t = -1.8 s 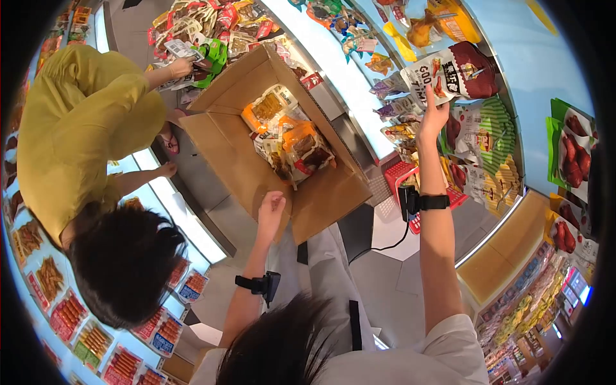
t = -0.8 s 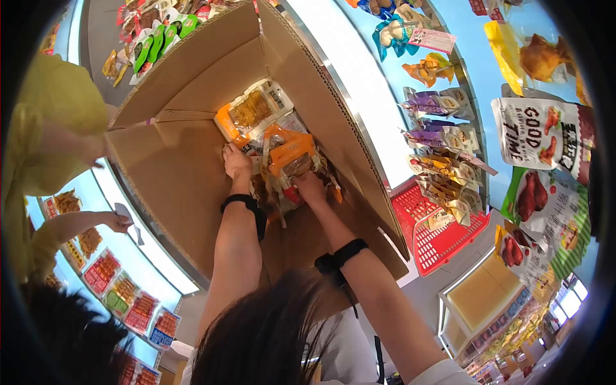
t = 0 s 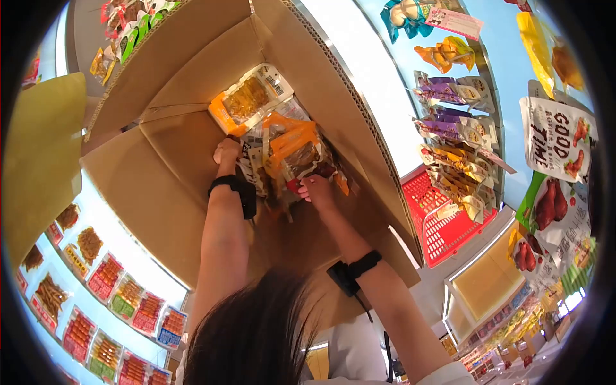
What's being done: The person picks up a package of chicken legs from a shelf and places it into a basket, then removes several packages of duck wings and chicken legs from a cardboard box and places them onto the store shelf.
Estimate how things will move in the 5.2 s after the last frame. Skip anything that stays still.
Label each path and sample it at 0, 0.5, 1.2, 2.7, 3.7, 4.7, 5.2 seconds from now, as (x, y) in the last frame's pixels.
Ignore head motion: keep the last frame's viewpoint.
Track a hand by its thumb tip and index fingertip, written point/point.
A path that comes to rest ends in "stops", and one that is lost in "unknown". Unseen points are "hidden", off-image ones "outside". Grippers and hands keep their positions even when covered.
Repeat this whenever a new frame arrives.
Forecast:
maroon and white GOOD TIME snack pouch: hidden (255, 221) (335, 350) (362, 379) (173, 380) outside hidden
maroon and white GOOD TIME snack pouch: hidden hidden hidden (288, 384) (100, 341) (138, 369) hidden
left hand: (240, 156)/(233, 150) (242, 253)/(241, 242) outside/(308, 368) outside/(307, 369) (120, 377)/(112, 349) (128, 384)/(129, 357) unknown
right hand: (302, 179)/(301, 183) (322, 221)/(314, 224) (363, 342)/(355, 326) outside/(393, 367) outside outside unknown

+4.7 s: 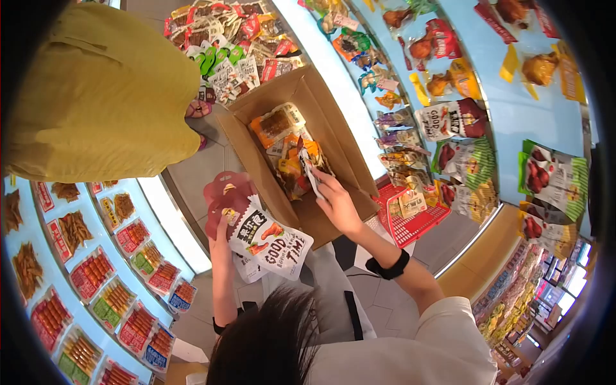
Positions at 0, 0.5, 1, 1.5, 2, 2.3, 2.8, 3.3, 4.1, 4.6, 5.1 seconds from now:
maroon and white GOOD TIME snack pouch: (236, 207) (267, 211) (327, 219) (438, 228) (407, 215) (425, 224) (461, 250) (476, 228) (442, 247) (490, 240) (552, 146)
maroon and white GOOD TIME snack pouch: (309, 168) (458, 358) outside (575, 284) hidden hidden hidden hidden hidden hidden hidden
left hand: (221, 218)/(222, 210) (410, 277)/(416, 235) (484, 317)/(471, 287) (518, 250)/(477, 268) (483, 216)/(453, 228) (503, 218)/(476, 231) (548, 254)/(523, 262) (546, 248)/(544, 225) (504, 281)/(513, 233) (531, 284)/(541, 231) (482, 263)/(481, 216)
right hand: (316, 201)/(316, 193) (414, 380)/(421, 376) (517, 345)/(534, 316) unknown

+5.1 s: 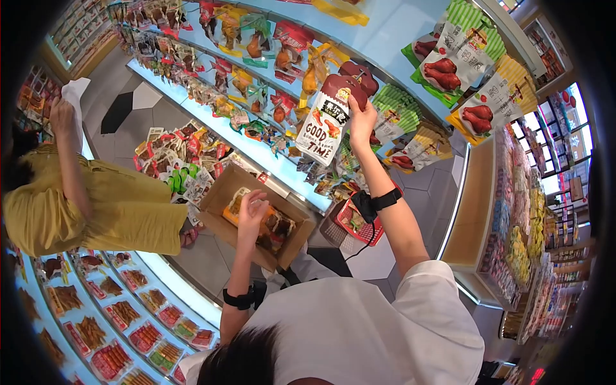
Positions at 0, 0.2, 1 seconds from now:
maroon and white GOOD TIME snack pouch: (330, 119) (334, 112) (344, 103)
left hand: (266, 203)/(260, 190) (254, 213)/(250, 203) (223, 262)/(224, 260)
right hand: (352, 97)/(352, 96) (356, 92)/(357, 91) (255, 209)/(257, 208)

